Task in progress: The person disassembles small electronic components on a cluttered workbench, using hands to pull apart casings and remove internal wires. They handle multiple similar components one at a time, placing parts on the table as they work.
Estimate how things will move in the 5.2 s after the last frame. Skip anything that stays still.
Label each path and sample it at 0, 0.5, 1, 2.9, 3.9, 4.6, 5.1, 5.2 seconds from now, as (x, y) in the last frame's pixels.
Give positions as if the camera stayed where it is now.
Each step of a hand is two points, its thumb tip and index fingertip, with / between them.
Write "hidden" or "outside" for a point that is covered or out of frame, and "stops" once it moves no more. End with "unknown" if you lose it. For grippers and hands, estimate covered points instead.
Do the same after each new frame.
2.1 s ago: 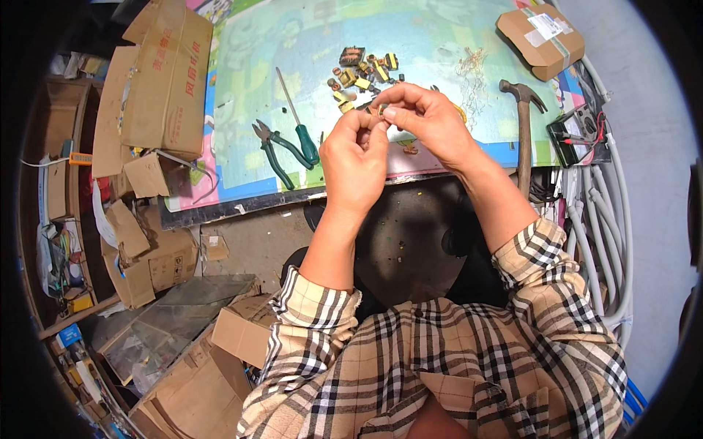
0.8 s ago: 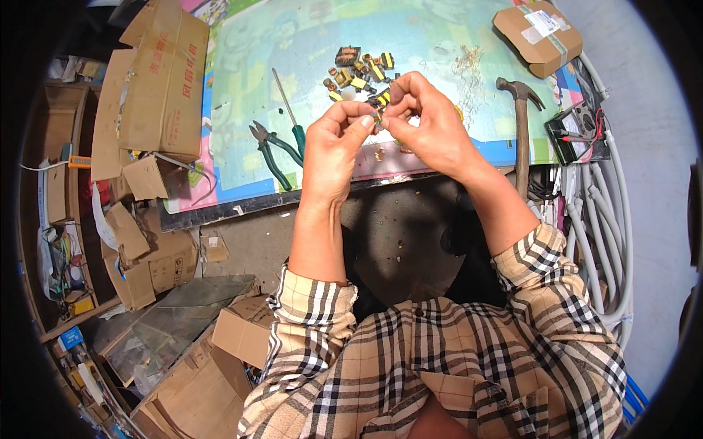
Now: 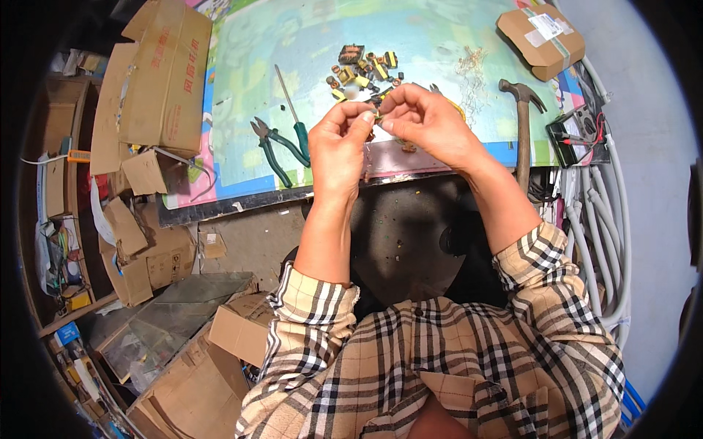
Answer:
left hand: (371, 114)/(372, 111) (382, 129)/(374, 109) (378, 129)/(375, 119) (351, 119)/(347, 112) (357, 121)/(368, 114) (365, 115)/(372, 113) stops

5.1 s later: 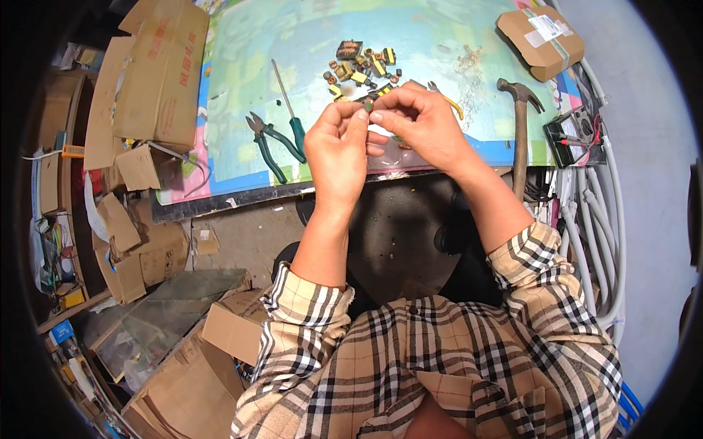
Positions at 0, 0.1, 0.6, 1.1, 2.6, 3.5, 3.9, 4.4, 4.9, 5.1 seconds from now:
small ring coil with copper wire: (368, 108) (369, 108) (370, 118) (371, 108) (369, 115) (360, 115) (367, 115) (368, 117) (352, 116) (378, 110)
left hand: (363, 110)/(367, 109) (363, 111)/(368, 111) (356, 110)/(364, 116) (337, 103)/(344, 109) (360, 112)/(366, 124) (351, 108)/(360, 121) (362, 113)/(369, 122) (359, 111)/(358, 116) (343, 102)/(353, 106) (319, 100)/(331, 102)
right hand: (377, 116)/(380, 115) (378, 116)/(381, 115) (382, 122)/(383, 118) (386, 111)/(385, 111) (381, 116)/(377, 114) (385, 111)/(387, 113) (386, 109)/(389, 105) (382, 120)/(384, 118) (394, 98)/(396, 100) (395, 104)/(395, 104)

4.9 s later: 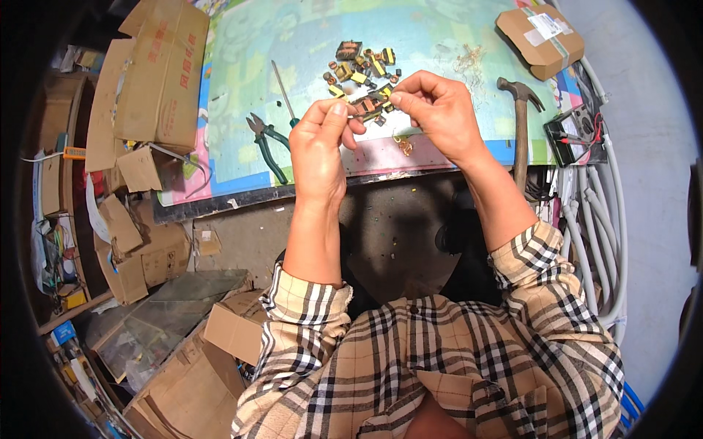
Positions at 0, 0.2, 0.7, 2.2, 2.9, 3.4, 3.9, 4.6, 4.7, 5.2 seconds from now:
small ring coil with copper wire: (351, 116) (378, 111) (373, 114) (363, 107) (360, 113) (378, 113) (380, 138) (365, 121) stops
left hand: (342, 103)/(353, 107) (319, 101)/(331, 103) (316, 102)/(325, 102) (352, 109)/(360, 119) (350, 107)/(359, 115) (333, 97)/(359, 102) (377, 135)/(388, 125) (357, 125)/(354, 112) (358, 125)/(357, 114) (359, 118)/(360, 111)
right hand: (394, 98)/(396, 100) (395, 104)/(395, 104) (388, 103)/(387, 102) (387, 105)/(384, 112) (396, 98)/(390, 107) (408, 80)/(401, 91) (434, 64)/(426, 67) (379, 128)/(374, 114) (379, 127)/(376, 116) (378, 116)/(378, 112)

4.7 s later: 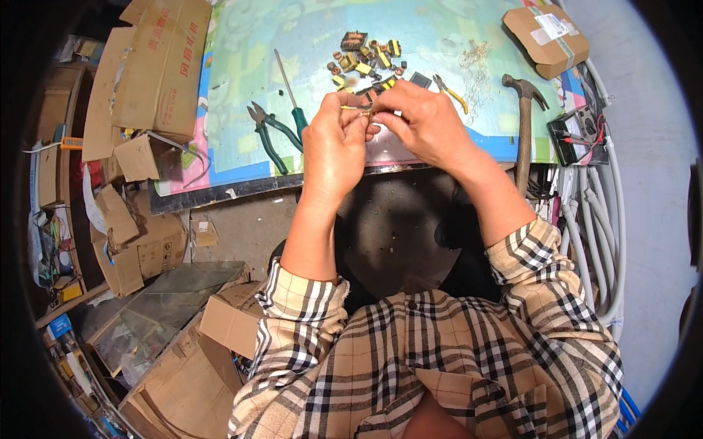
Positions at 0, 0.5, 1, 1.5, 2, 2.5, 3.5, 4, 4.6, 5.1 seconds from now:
small ring coil with copper wire: (367, 112) (369, 109) (371, 110) (373, 107) (367, 102) (360, 103) (362, 108) (365, 112) (370, 108) (342, 103)
left hand: (362, 116)/(361, 104) (363, 108)/(365, 101) (361, 108)/(361, 104) (363, 108)/(367, 100) (368, 106)/(364, 89) (359, 103)/(361, 85) (357, 105)/(358, 95) (360, 112)/(358, 100) (364, 109)/(367, 102) (337, 99)/(340, 96)
right hand: (384, 118)/(381, 107) (383, 107)/(383, 103) (387, 112)/(392, 107) (391, 100)/(393, 94) (382, 111)/(386, 103) (379, 109)/(380, 101) (379, 117)/(381, 103) (377, 118)/(379, 111) (384, 115)/(390, 104) (382, 132)/(382, 118)

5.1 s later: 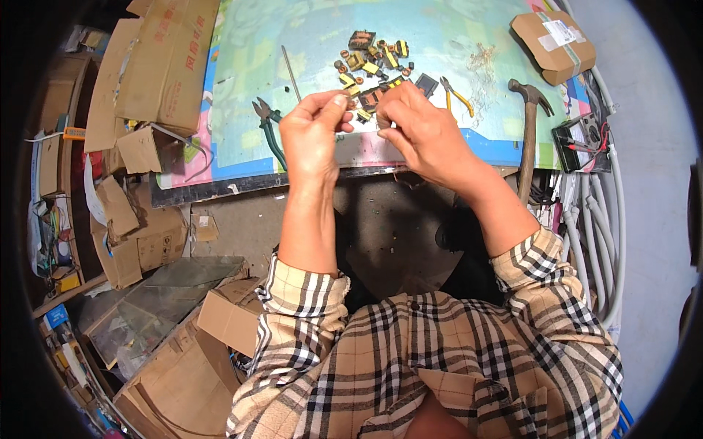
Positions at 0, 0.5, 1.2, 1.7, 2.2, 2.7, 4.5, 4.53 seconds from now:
small ring coil with copper wire: (349, 101) (352, 100) (374, 107) (377, 107) (366, 107) (376, 108) (382, 112) (384, 112)
left hand: (344, 97)/(347, 94) (348, 98)/(350, 93) (367, 103)/(368, 97) (366, 104)/(368, 98) (361, 105)/(361, 99) (368, 108)/(369, 101) (375, 114)/(376, 103) (376, 114)/(378, 102)
right hand: (389, 131)/(390, 118) (392, 135)/(396, 121) (385, 119)/(395, 117) (403, 101)/(407, 106) (389, 118)/(394, 118) (396, 115)/(396, 116) (400, 114)/(394, 128) (399, 115)/(393, 128)

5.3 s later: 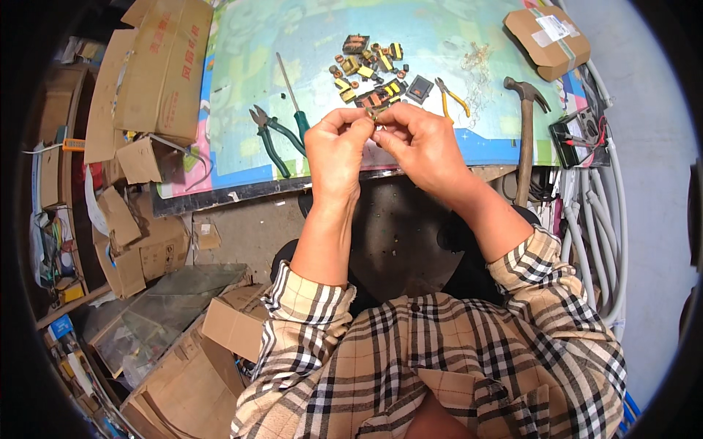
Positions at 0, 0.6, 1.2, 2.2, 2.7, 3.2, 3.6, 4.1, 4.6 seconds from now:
small ring coil with copper wire: (371, 114) (383, 117) (384, 116) (383, 123) (383, 124) (385, 127) (386, 116) (388, 123) (392, 123)
left hand: (369, 117)/(370, 114) (381, 122)/(375, 123) (373, 123)/(369, 123) (374, 122)/(376, 124) (377, 129)/(374, 124) (381, 136)/(378, 132) (381, 129)/(379, 128) (388, 134)/(381, 128) (388, 134)/(383, 131)
right hand: (380, 133)/(383, 125) (391, 119)/(390, 114) (392, 115)/(388, 114) (392, 124)/(383, 114) (389, 118)/(387, 122) (387, 121)/(389, 126) (393, 112)/(396, 124) (393, 123)/(391, 125) (395, 121)/(396, 123)

